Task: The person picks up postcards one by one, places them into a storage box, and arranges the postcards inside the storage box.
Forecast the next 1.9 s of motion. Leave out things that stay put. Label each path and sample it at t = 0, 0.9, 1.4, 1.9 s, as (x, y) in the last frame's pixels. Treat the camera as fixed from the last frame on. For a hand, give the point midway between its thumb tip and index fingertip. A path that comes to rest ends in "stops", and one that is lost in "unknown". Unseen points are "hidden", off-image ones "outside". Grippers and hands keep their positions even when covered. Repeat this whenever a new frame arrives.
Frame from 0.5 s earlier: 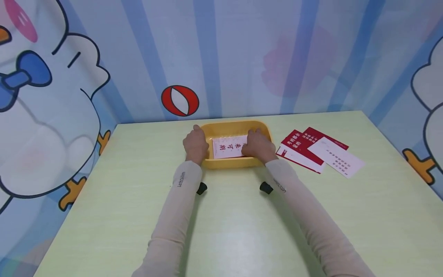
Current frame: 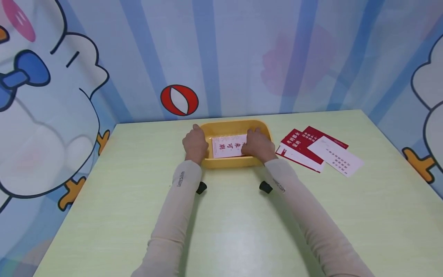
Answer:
right hand: (244, 143) (243, 137) (246, 132) (259, 125)

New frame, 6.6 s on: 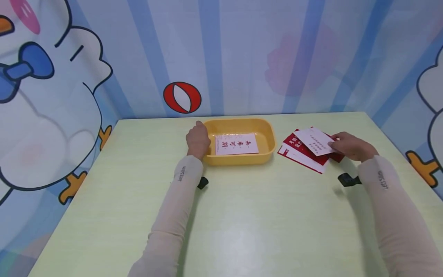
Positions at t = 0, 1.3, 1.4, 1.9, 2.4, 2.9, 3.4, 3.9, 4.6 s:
white postcard with small red text: (317, 142) (309, 131) (307, 131) (300, 121) (284, 122) (271, 122) (259, 121) (248, 123) (237, 128)
right hand: (322, 141) (313, 133) (312, 133) (306, 124) (296, 123) (285, 121) (273, 121) (264, 121) (253, 125)

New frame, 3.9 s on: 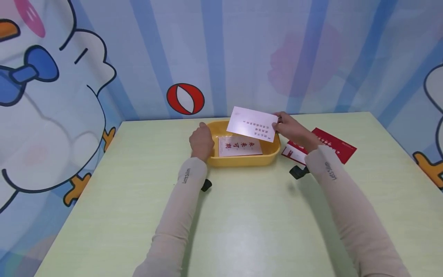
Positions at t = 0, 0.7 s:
white postcard with small red text: (252, 124) (241, 129)
right hand: (268, 122) (257, 126)

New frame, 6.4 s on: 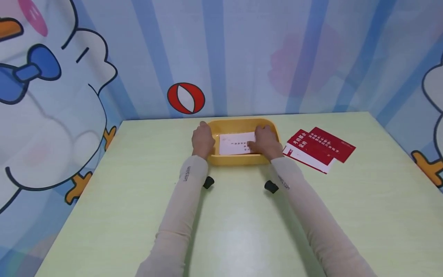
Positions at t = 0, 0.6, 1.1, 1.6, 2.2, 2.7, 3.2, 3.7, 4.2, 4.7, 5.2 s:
right hand: (249, 139) (249, 139) (249, 139) (249, 138) (249, 138) (249, 139) (250, 139) (249, 136) (251, 132) (255, 124) (268, 119)

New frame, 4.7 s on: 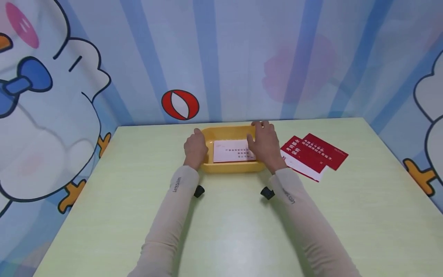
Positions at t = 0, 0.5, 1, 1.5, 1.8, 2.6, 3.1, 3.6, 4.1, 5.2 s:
red postcard with two lines of white text: (324, 151) (324, 151) (324, 151) (324, 151) (324, 151) (316, 145) (317, 149) (317, 150) (315, 148) (311, 147)
right hand: (248, 130) (261, 125) (279, 127) (294, 133) (303, 137) (316, 148) (321, 150) (325, 157) (321, 154) (318, 151)

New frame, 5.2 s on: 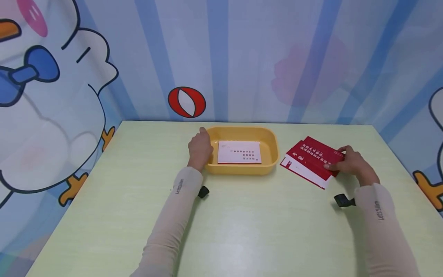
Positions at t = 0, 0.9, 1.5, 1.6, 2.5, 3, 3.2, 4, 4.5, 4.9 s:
red postcard with two lines of white text: (321, 154) (323, 150) (324, 149) (323, 149) (319, 152) (318, 154) (317, 153) (311, 148) (303, 145) (293, 143)
right hand: (325, 157) (324, 157) (324, 155) (324, 155) (327, 155) (329, 152) (329, 150) (322, 145) (317, 140) (308, 137)

